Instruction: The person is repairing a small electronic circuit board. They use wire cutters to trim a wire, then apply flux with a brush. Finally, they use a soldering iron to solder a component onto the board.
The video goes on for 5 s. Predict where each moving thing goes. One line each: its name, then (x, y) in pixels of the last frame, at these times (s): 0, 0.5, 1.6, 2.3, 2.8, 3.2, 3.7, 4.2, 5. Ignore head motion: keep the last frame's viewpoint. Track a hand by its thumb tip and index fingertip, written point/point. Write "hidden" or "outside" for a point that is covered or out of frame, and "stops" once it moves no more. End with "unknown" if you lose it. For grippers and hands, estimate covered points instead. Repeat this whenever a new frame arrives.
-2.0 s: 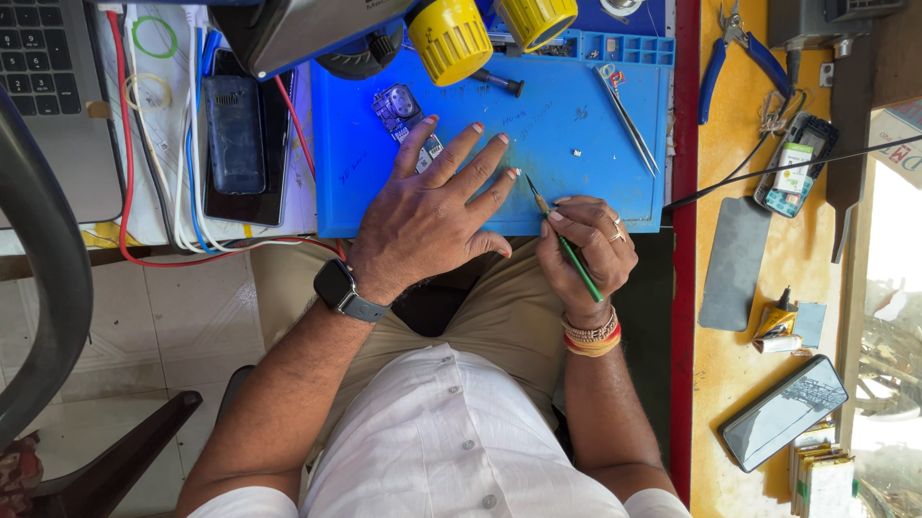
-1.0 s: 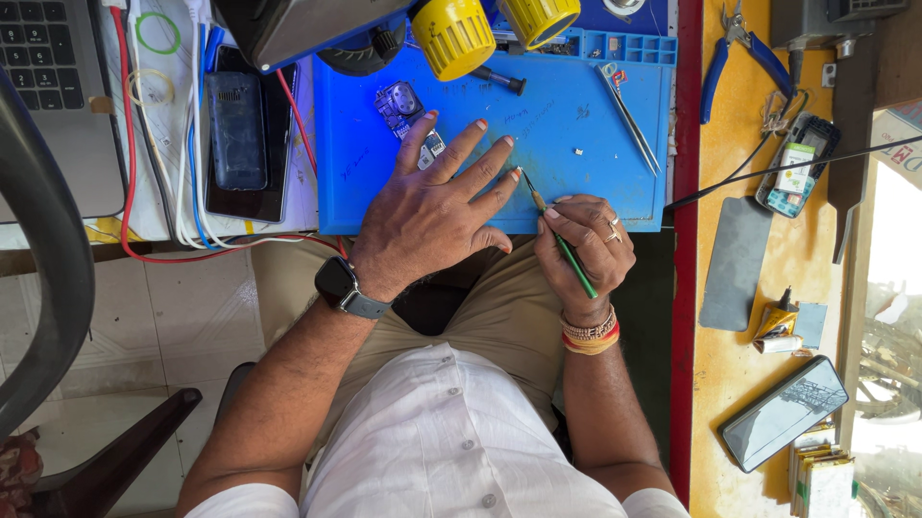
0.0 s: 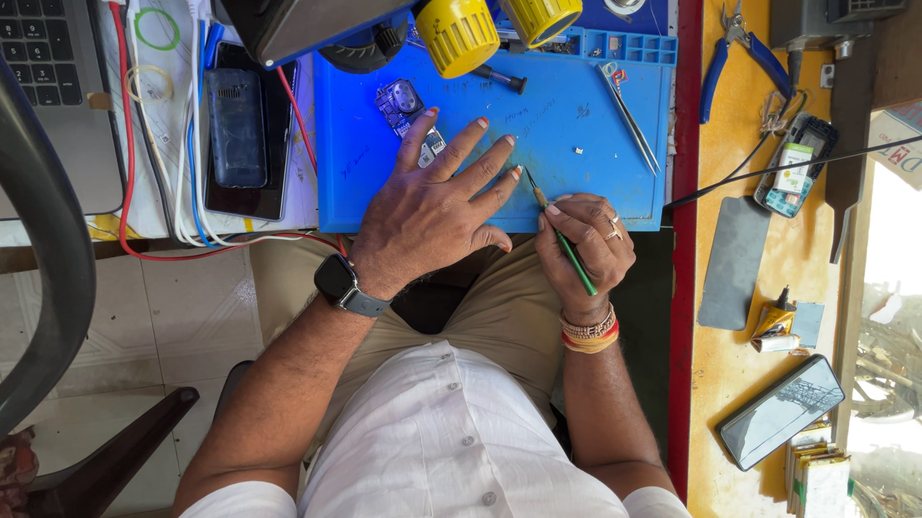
green-handled precision blade tool: (565, 242) (564, 242) (563, 242) (563, 241) (567, 237) (600, 228) (633, 207) (626, 176) (596, 126)
left hand: (508, 251)/(509, 178) (509, 252)/(508, 179) (507, 251)/(506, 178) (509, 251)/(508, 180) (508, 252)/(511, 178) (490, 191)/(470, 169) (430, 305)/(421, 295) (390, 333)/(390, 320) (384, 345)/(387, 310)
right hand: (543, 207)/(555, 212) (542, 209)/(554, 214) (540, 208)/(552, 213) (542, 208)/(554, 211) (546, 206)/(558, 211) (585, 197)/(590, 196) (615, 171)/(621, 163) (625, 168)/(635, 176) (596, 142)/(607, 142)

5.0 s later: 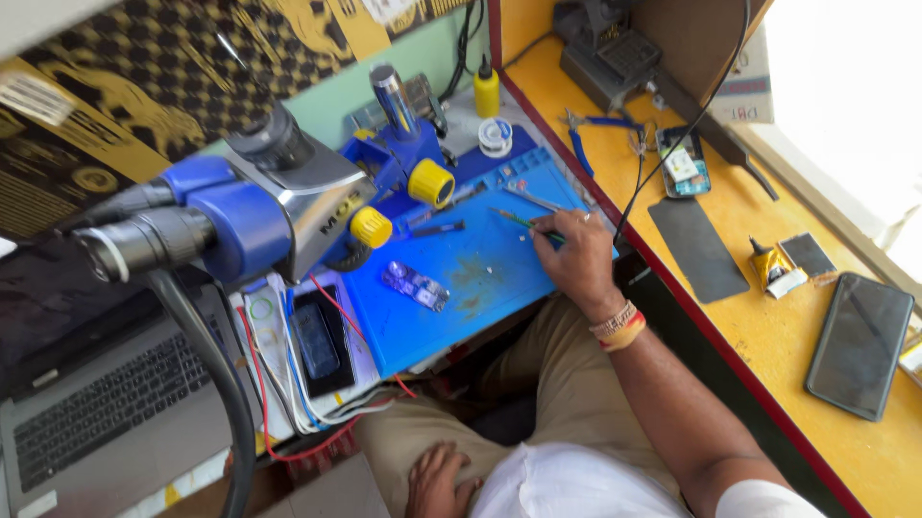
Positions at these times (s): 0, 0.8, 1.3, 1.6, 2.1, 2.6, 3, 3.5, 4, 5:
left hand: (486, 474)/(476, 441) (501, 455)/(477, 419) (520, 458)/(515, 450) (494, 466)/(468, 432) (455, 434)/(405, 421) (423, 411)/(407, 405) (398, 394)/(387, 393) (504, 436)/(486, 444) (483, 437)/(466, 443) (481, 423)/(464, 430)
right hand: (536, 233)/(541, 230) (525, 315)/(530, 312) (520, 362)/(522, 354) (527, 373)/(535, 363) (532, 385)/(542, 343) (527, 387)/(539, 350) (497, 352)/(502, 351) (382, 237)/(371, 234) (296, 221)/(283, 202) (327, 223)/(324, 203)

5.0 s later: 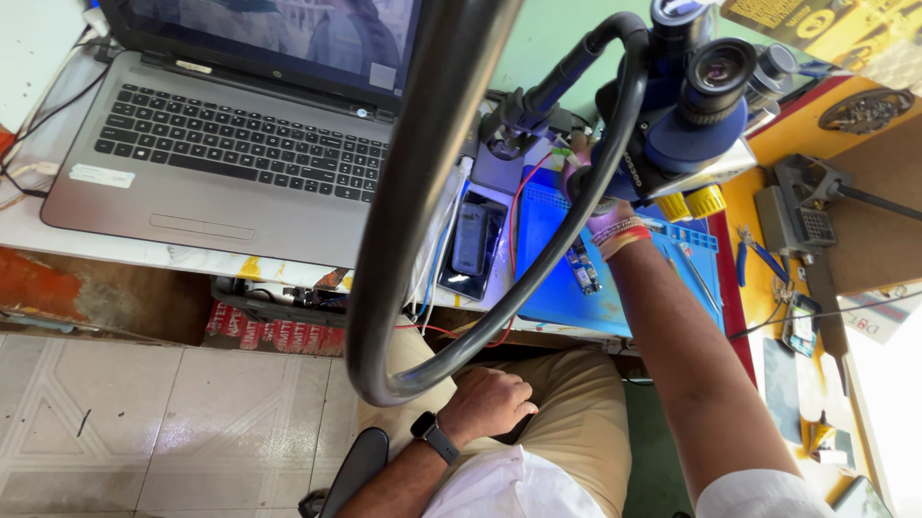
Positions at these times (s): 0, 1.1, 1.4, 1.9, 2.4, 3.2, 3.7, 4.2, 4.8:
flux syringe with yellowish tip: hidden hidden (628, 235) (559, 366) (547, 357) (505, 327) (510, 335) (496, 348) (487, 352)
small black screwdriver: (596, 239) (596, 239) (596, 239) (596, 239) (596, 239) (596, 239) (596, 239) (581, 234) (636, 244)
left hand: (549, 405)/(526, 401) (555, 421)/(530, 413) (547, 426)/(534, 416) (532, 395)/(528, 342) (506, 376)/(530, 371) (490, 353)/(497, 351) (517, 360)/(509, 359) (504, 376)/(498, 374) (492, 383)/(484, 375)
right hand: (551, 161)/(557, 145) (584, 199)/(600, 199) (636, 255)/(650, 250) (591, 371)/(601, 352) (588, 354)/(606, 319) (597, 235)/(613, 228) (568, 282)/(594, 257) (582, 244)/(595, 237) (701, 301)/(704, 305)

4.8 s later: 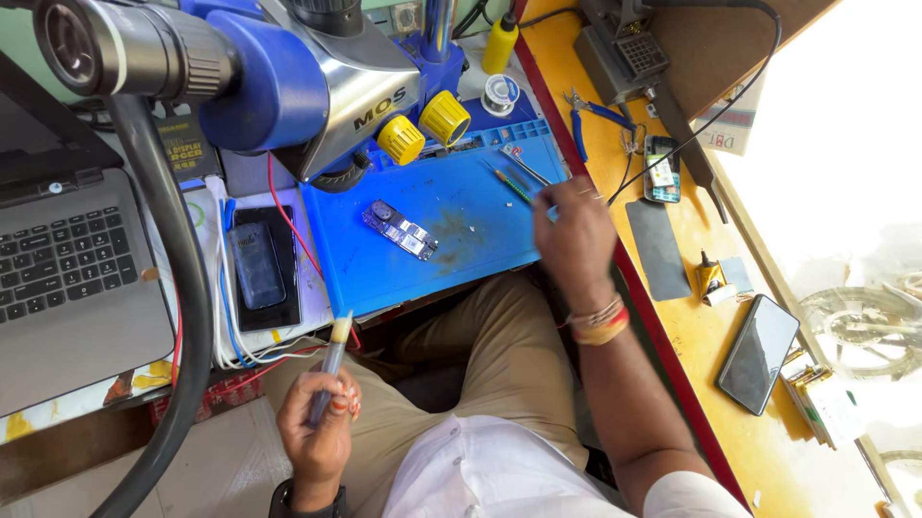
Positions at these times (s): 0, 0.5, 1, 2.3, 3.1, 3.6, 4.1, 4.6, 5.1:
green-handled precision blade tool: (516, 187) (516, 187) (516, 187) (516, 187) (521, 195) (560, 203) (525, 229) (489, 243) (576, 219)
flux syringe with yellowish tip: (330, 368) (344, 368) (353, 355) (364, 298) (385, 261) (389, 272) (372, 267) (354, 278) (356, 278)
small black screwdriver: (453, 169) (510, 148) (496, 150) (510, 149) stops
small phone circuit board: (401, 230) (401, 230) (401, 230) (406, 231) (421, 225) stops
left hand: (342, 400)/(341, 390) (362, 396)/(361, 392) (356, 377)/(371, 373) (349, 337)/(364, 327) (369, 281)/(386, 288) (405, 295)/(393, 296) (346, 304)/(370, 299) (294, 310)/(343, 310) (294, 311)/(340, 313)
right hand: (538, 198)/(544, 200) (529, 156)/(537, 152) (523, 152)/(537, 137) (421, 251)/(431, 200) (531, 208)/(538, 206) (569, 205)/(571, 204) (552, 219)/(536, 220) (483, 243)/(482, 236) (573, 215)/(572, 210)

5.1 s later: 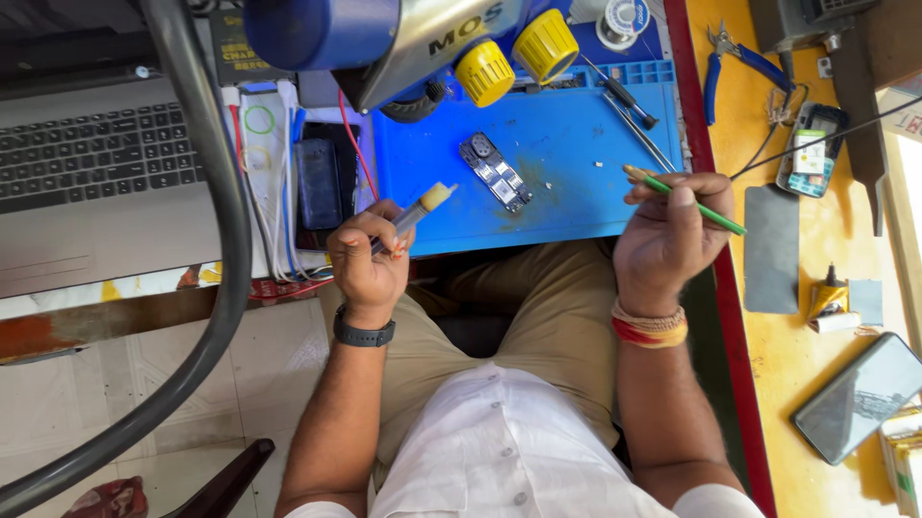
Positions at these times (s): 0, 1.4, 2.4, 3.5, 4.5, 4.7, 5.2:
green-handled precision blade tool: (680, 197) (521, 221) (521, 219) (522, 216) (538, 211) (603, 205) (649, 241)
flux syringe with yellowish tip: (412, 216) (388, 215) (389, 215) (390, 213) (395, 209) (416, 201) hidden
left hand: (343, 240)/(391, 248) (315, 225)/(373, 243) (316, 225)/(371, 245) (319, 225)/(374, 244) (331, 224)/(383, 239) (424, 245)/(426, 227) (429, 147)/(420, 120)
right hand: (677, 191)/(678, 184) (506, 221)/(511, 207) (506, 220)/(511, 208) (510, 218)/(514, 205) (526, 207)/(528, 197) (595, 200)/(597, 189) (645, 230)/(643, 225)

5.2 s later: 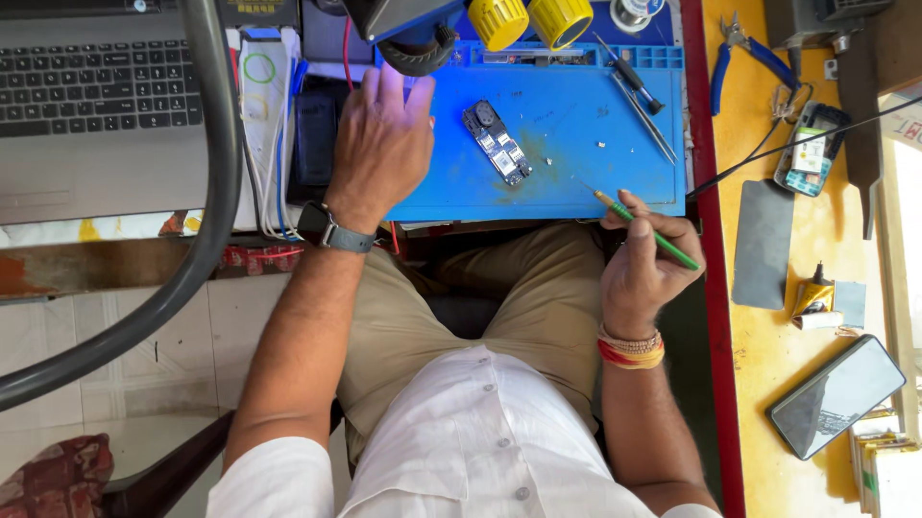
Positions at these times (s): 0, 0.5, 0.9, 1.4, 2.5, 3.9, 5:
green-handled precision blade tool: (644, 229) (606, 229) (597, 233) (586, 234) (572, 231) stops
left hand: (432, 116)/(426, 87) (443, 126)/(428, 71) (447, 134)/(435, 74) (495, 186)/(502, 172) stops
right hand: (641, 219)/(639, 215) (597, 216)/(600, 215) (588, 220)/(592, 220) (575, 219)/(580, 223) (559, 213)/(568, 217) (560, 218)/(568, 222) (564, 216)/(575, 219)

